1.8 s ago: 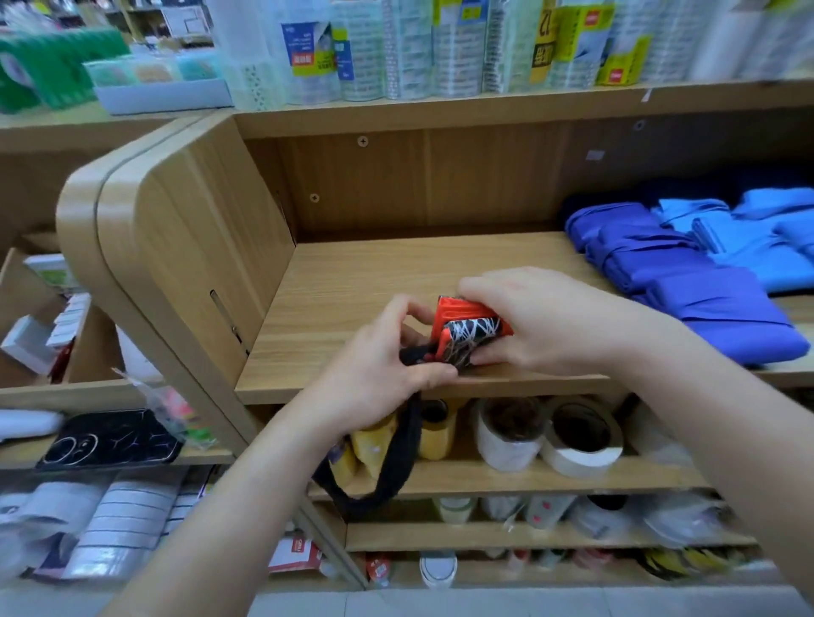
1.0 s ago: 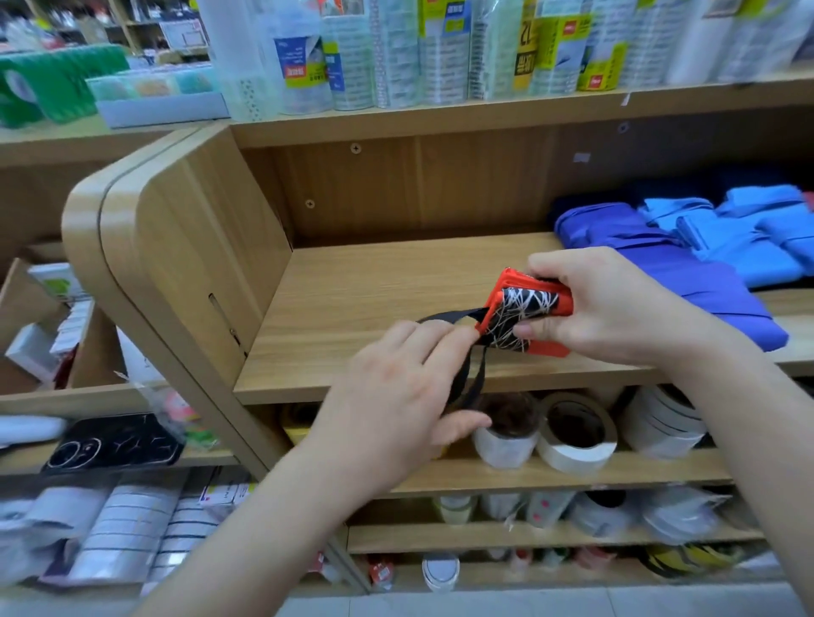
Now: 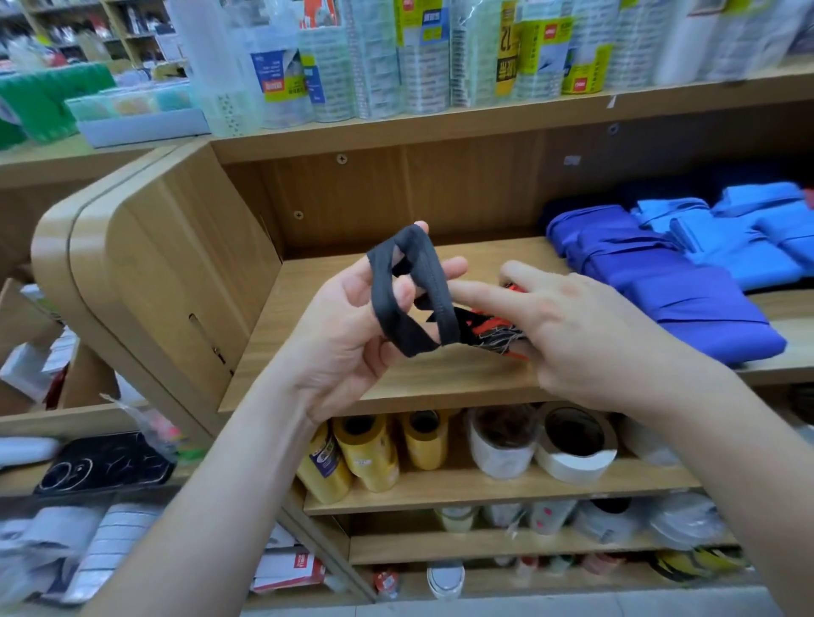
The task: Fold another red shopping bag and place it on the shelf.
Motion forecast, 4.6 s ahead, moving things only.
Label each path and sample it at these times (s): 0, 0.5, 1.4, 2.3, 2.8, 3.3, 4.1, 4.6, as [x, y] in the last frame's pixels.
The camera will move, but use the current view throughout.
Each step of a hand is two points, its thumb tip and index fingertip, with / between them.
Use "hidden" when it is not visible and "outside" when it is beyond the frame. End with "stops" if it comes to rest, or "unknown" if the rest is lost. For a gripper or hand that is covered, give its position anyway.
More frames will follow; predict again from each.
red shopping bag with black patterned band and black handles: [499, 333] [505, 350] [550, 389] [492, 318] [539, 378] [538, 383] [478, 296] [461, 309]
left hand: [436, 277]/[430, 233] [369, 250]/[384, 259] [416, 280]/[420, 273] [384, 167]/[441, 178] [404, 316]/[380, 192] [400, 268]/[445, 220] [432, 244]/[465, 229] [419, 286]/[409, 288]
right hand: [510, 339]/[437, 283] [465, 335]/[456, 333] [487, 368]/[469, 360] [472, 322]/[425, 248] [483, 321]/[467, 333] [491, 314]/[458, 326] [479, 307]/[472, 273] [495, 319]/[472, 291]

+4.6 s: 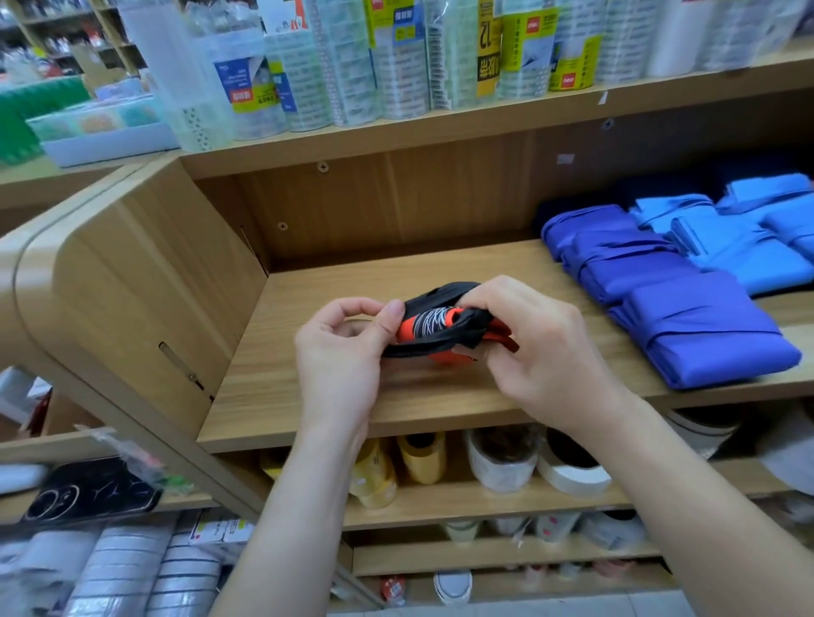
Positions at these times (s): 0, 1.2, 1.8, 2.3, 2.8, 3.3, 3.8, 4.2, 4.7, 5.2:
red shopping bag with black patterned band and black handles: [445, 328] [477, 308] [480, 300] [464, 300] [447, 354] [441, 348] [474, 327] [479, 335] [492, 426] [635, 460]
left hand: [400, 304]/[390, 307] [452, 324]/[452, 319] [436, 308]/[437, 297] [452, 307]/[449, 288] [469, 349]/[458, 293] [450, 304]/[433, 275] [488, 377]/[465, 295] [467, 362]/[472, 334] [497, 405]/[504, 310] [619, 451]/[624, 421]
right hand: [482, 338]/[455, 310] [500, 273]/[503, 252] [505, 265]/[511, 255] [470, 270]/[487, 250] [444, 281]/[445, 265] [449, 318]/[446, 304] [475, 293]/[505, 269] [497, 309]/[497, 287] [490, 392]/[488, 323] [662, 459]/[641, 393]

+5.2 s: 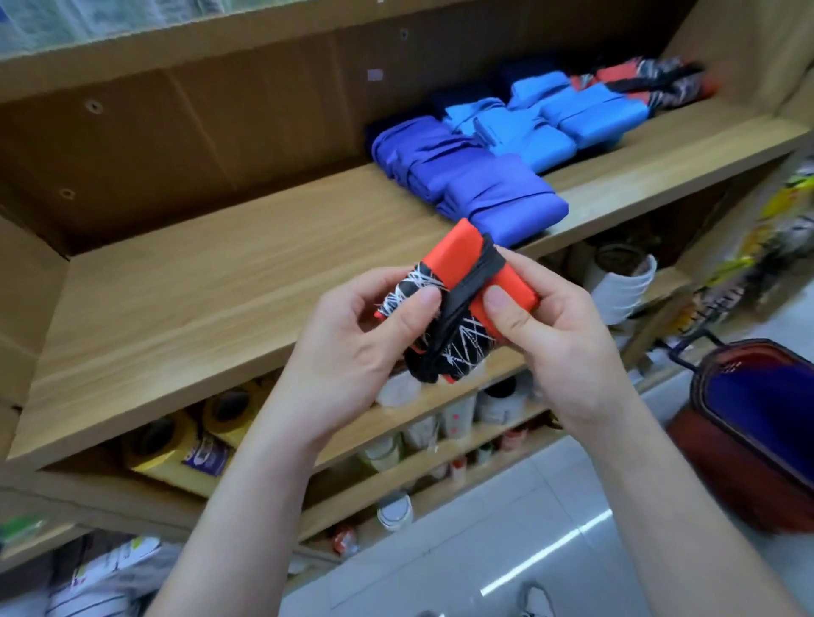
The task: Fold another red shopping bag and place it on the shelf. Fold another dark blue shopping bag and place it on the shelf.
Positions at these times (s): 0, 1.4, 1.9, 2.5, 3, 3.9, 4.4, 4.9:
red shopping bag with black patterned band and black handles: [455, 300] [799, 164] [745, 116] [700, 105] [692, 104] stops
dark blue shopping bag: [769, 407] [769, 407] [769, 407] [769, 407] [769, 407] [769, 407] [769, 407] [763, 427]
left hand: [440, 296]/[447, 277] outside [777, 131]/[740, 84] [738, 119]/[699, 58] outside outside [786, 446]/[790, 459] [767, 457]/[766, 450]
right hand: [479, 297]/[461, 255] outside outside outside outside outside outside [810, 494]/outside

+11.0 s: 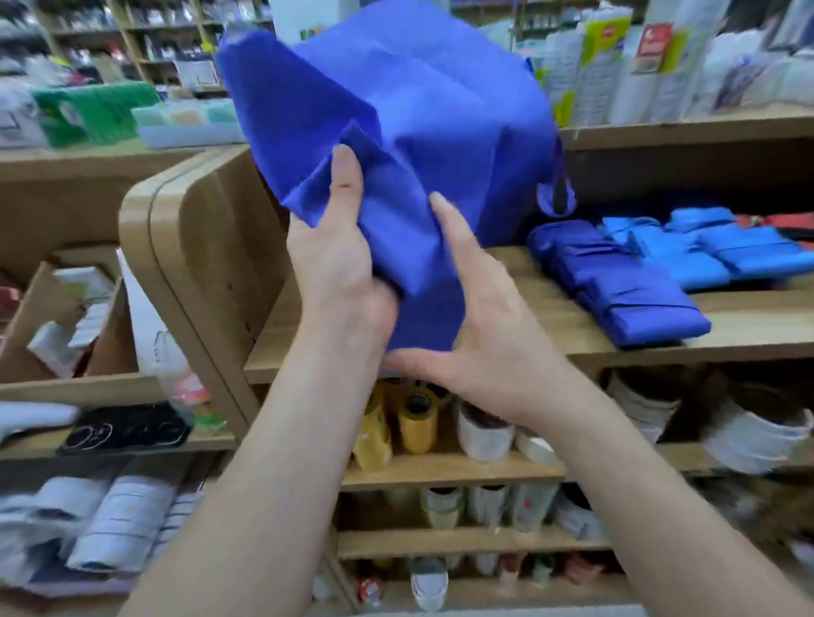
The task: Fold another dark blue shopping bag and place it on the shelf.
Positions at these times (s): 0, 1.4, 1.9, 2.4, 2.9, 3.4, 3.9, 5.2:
dark blue shopping bag: [407, 159] [381, 281] [376, 281] [383, 278] [411, 291] [416, 295] [422, 306] [397, 315]
left hand: [347, 163]/[364, 164] [303, 346]/[295, 367] [291, 353]/[257, 337] [343, 359]/[335, 345] [327, 356]/[353, 331] [289, 353]/[343, 333] [315, 306]/[287, 301] [279, 334]/[279, 324]
right hand: [373, 345]/[432, 185] [499, 292]/[504, 308] [472, 297]/[467, 278] [449, 304]/[456, 293] [509, 305]/[499, 263] [553, 356]/[493, 330] [524, 302]/[549, 307] [532, 310]/[534, 311]

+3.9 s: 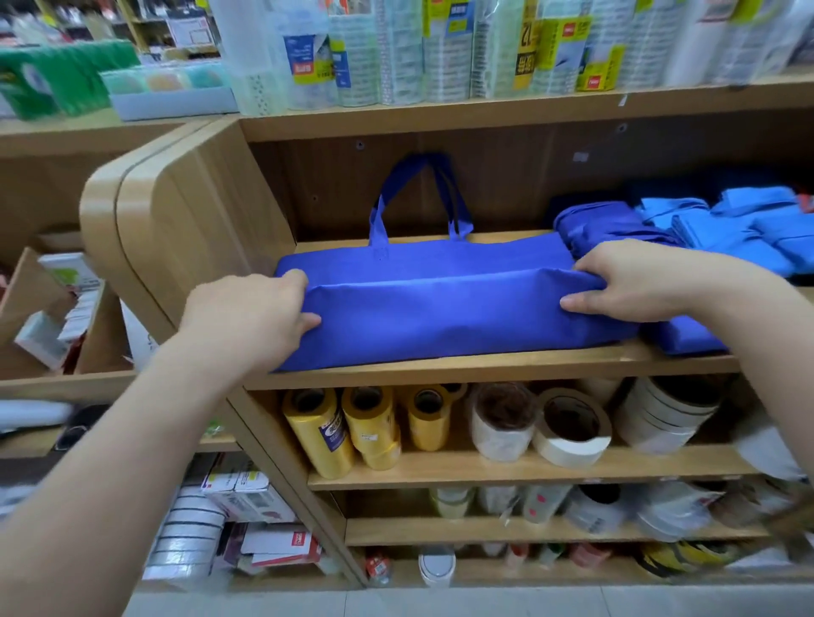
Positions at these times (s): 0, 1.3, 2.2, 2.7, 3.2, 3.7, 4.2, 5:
dark blue shopping bag: [439, 305] [411, 316] [420, 316] [412, 345] [411, 314] [428, 289] [447, 315] [440, 285]
left hand: [318, 304]/[286, 299] [278, 338]/[277, 328] [337, 414]/[393, 339] [361, 446]/[360, 365] [389, 356]/[397, 347] [416, 313]/[382, 263] [445, 350]/[456, 319] [433, 287]/[413, 275]
right hand: [556, 301]/[585, 307] [564, 309]/[567, 311] [428, 301]/[428, 272] [441, 344]/[414, 297] [453, 345]/[427, 319] [441, 299]/[461, 254] [426, 260]/[462, 224] [460, 230]/[437, 241]

